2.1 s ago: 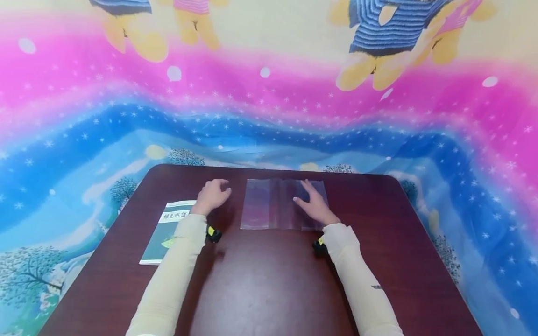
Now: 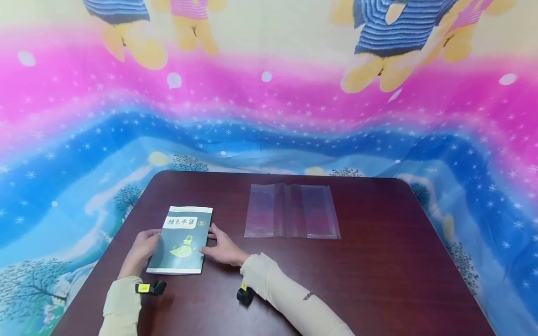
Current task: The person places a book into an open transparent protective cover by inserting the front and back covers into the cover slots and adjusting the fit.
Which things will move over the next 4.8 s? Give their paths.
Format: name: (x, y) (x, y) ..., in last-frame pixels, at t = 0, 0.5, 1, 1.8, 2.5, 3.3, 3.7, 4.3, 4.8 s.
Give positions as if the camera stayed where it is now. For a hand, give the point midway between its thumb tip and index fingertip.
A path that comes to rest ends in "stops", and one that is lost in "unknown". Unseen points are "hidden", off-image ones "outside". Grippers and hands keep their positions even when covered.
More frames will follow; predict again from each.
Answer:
green paperback book: (181, 240) (180, 237) (182, 235) (195, 233) (226, 216) (255, 205) (269, 206) (286, 205) (299, 205)
left hand: (159, 234) (160, 230) (163, 226) (176, 226) (206, 212) (237, 202) (252, 202) (269, 200) (282, 200)
right hand: (207, 236) (207, 231) (204, 232) (215, 234) (244, 214) (275, 202) (289, 202) (305, 202) (319, 202)

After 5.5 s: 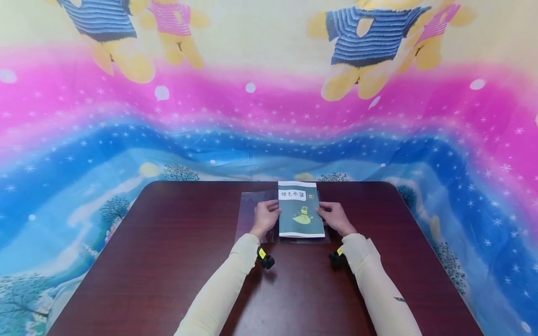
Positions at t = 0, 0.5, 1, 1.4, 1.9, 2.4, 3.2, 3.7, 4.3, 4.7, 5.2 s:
green paperback book: (300, 210) (302, 212) (300, 213) (300, 213) (299, 213) (299, 212) (293, 213) stops
left hand: (282, 205) (286, 208) (286, 211) (285, 212) (284, 218) (286, 213) (263, 204) (263, 212) stops
right hand: (319, 206) (321, 209) (319, 210) (318, 210) (318, 210) (317, 206) (295, 192) (276, 198) (273, 207) stops

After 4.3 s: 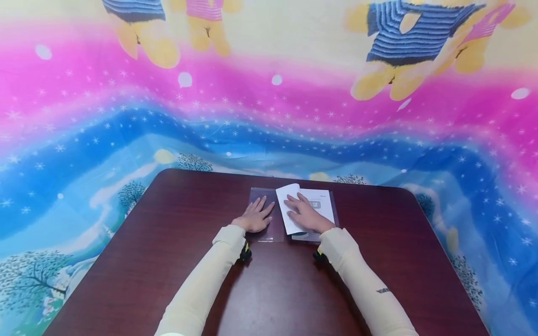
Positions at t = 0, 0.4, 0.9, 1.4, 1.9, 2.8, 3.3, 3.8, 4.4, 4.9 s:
transparent plastic book cover: (274, 215) (273, 215) (270, 214) (268, 213) hidden hidden (264, 213) hidden hidden (260, 213)

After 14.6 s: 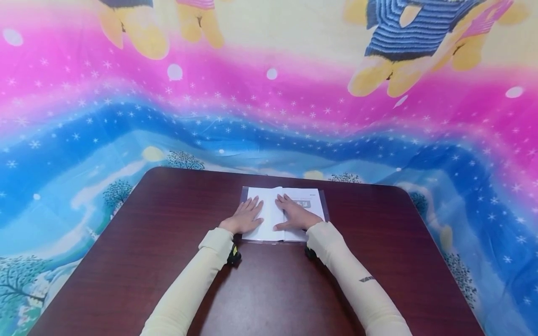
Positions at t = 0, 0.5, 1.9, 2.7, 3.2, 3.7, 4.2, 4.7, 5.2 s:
transparent plastic book cover: (250, 209) (250, 209) (281, 228) hidden hidden (281, 232) (285, 234) stops
right hand: (277, 213) (273, 215) (269, 212) (274, 212) (271, 213) (270, 211) (305, 210) stops

